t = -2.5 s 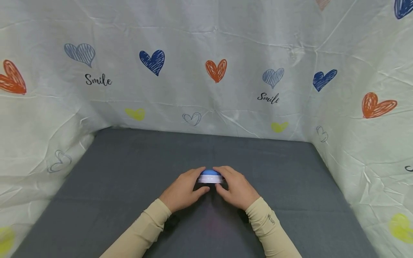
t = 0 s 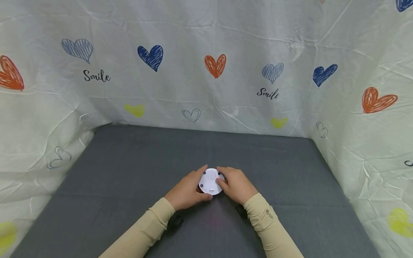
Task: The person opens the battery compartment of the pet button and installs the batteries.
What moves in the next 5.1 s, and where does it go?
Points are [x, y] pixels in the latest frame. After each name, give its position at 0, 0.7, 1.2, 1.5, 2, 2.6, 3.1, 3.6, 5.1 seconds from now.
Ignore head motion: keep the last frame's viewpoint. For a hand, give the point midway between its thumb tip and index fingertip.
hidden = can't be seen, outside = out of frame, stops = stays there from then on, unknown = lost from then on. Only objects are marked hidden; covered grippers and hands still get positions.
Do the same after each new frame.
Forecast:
right hand: [204, 172] [197, 183] [197, 184] [198, 185] [199, 185] [200, 188] [201, 190] [204, 187] [228, 173]

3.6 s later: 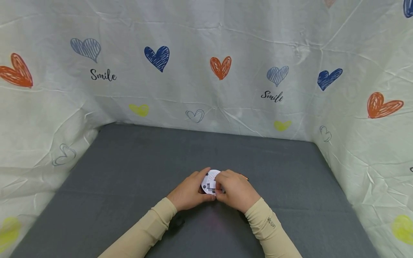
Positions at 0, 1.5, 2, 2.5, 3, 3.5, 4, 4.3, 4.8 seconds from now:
red and black battery: [247, 179] [244, 177] [242, 176] [225, 180] [215, 186] stops
white battery cover: [215, 185] hidden hidden hidden [261, 193] stops
right hand: [206, 188] [230, 175] [229, 175] [214, 180] [205, 184] [205, 181] [211, 176] stops

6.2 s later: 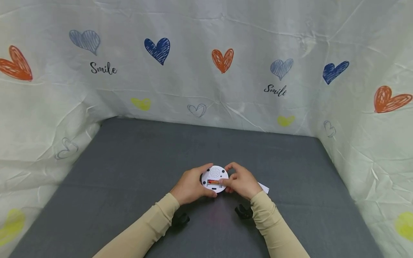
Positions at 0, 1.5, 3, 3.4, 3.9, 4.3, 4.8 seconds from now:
red and black battery: hidden [242, 176] [214, 181] [214, 182] [216, 182] stops
right hand: [209, 175] [227, 175] [199, 180] [201, 182] [205, 172] [205, 175] [205, 176]

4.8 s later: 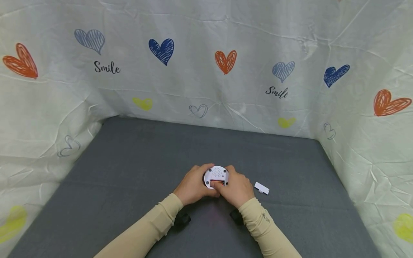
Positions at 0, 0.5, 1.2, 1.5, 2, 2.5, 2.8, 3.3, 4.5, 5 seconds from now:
white battery cover: [262, 188] [262, 187] [262, 187] [260, 186] [242, 181] [217, 182] stops
right hand: [206, 176] [222, 169] [247, 189] [246, 188] [230, 183] [207, 186] [206, 185] [205, 185] [210, 173] [213, 170]

